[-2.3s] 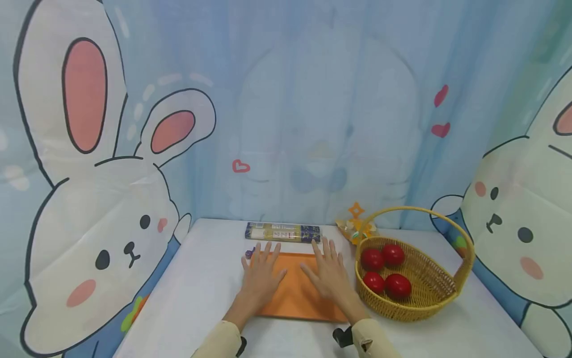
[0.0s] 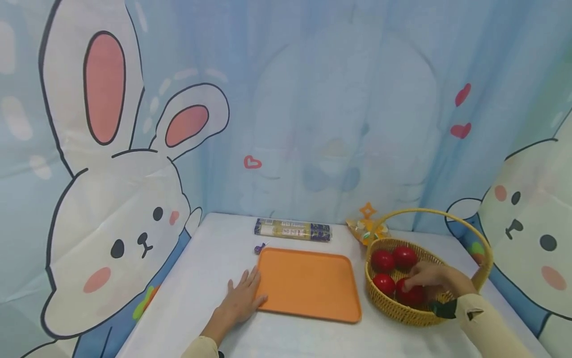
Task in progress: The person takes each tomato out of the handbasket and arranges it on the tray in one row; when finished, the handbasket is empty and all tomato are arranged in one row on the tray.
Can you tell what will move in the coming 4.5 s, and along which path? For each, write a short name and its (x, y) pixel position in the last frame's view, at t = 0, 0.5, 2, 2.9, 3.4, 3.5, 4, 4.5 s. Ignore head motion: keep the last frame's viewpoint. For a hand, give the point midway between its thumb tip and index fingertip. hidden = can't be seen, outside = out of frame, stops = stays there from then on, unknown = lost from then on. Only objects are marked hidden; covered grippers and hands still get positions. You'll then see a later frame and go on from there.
red tomato: hidden (408, 269) (285, 271) (273, 273) stops

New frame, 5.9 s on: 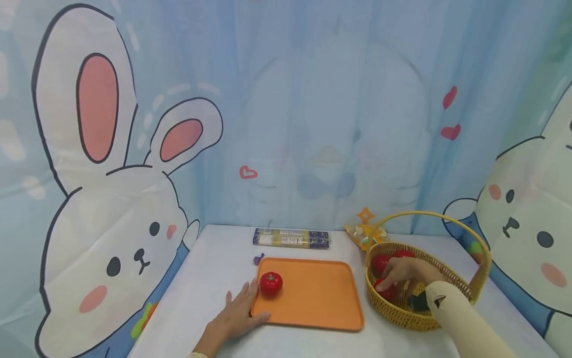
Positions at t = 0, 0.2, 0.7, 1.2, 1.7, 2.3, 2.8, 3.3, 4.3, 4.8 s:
red tomato: (385, 289) (386, 290) (388, 290) (388, 278) (386, 273) (355, 268) (320, 267) (304, 276) (297, 283) (297, 283)
right hand: (392, 280) (390, 280) (390, 280) (396, 270) (393, 270) (364, 264) (332, 262) (315, 270) (310, 276) (311, 277)

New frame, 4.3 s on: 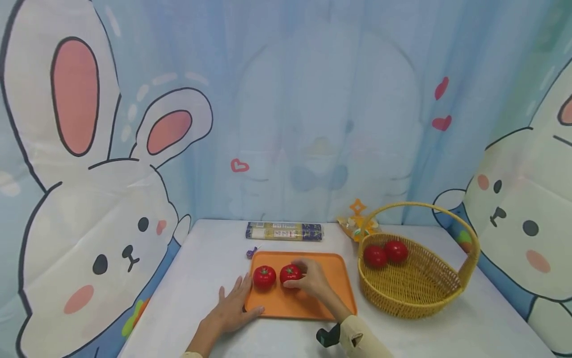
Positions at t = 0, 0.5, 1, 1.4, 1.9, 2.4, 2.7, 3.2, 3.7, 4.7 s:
red tomato: (375, 257) (375, 257) (375, 257) (375, 257) (375, 257) (375, 257) (375, 257) (375, 257) (376, 259) (383, 271)
right hand: (303, 269) (304, 270) (303, 271) (303, 269) (316, 261) (370, 258) (386, 254) (391, 246) (385, 249) (394, 263)

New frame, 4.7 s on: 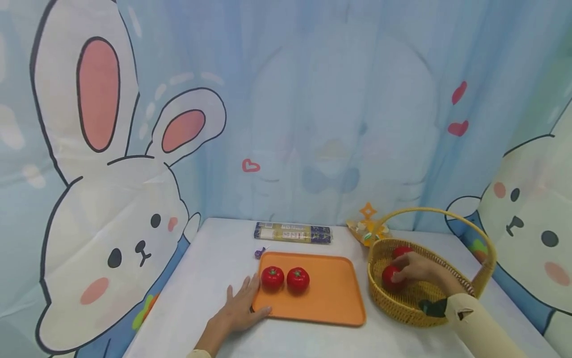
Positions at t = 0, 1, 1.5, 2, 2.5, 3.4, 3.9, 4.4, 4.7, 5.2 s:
red tomato: (393, 276) (396, 266) (385, 266) (354, 276) (335, 279) (325, 280) stops
right hand: (404, 269) (400, 266) (389, 263) (360, 274) (343, 275) (335, 275) (335, 275) (341, 270) (358, 257) (400, 241)

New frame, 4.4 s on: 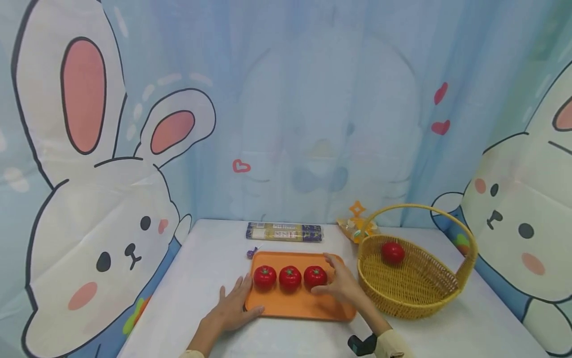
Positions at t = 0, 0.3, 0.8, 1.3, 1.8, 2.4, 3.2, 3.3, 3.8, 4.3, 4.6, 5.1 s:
red tomato: (392, 253) (392, 253) (392, 253) (392, 253) (391, 253) (388, 258) (382, 261) (383, 259) (376, 260) (354, 268) (344, 272) hidden
right hand: (332, 267) (348, 254) (388, 237) (403, 236) (402, 244) (397, 260) (394, 258) (393, 256) (385, 255) (364, 262) (355, 267) unknown

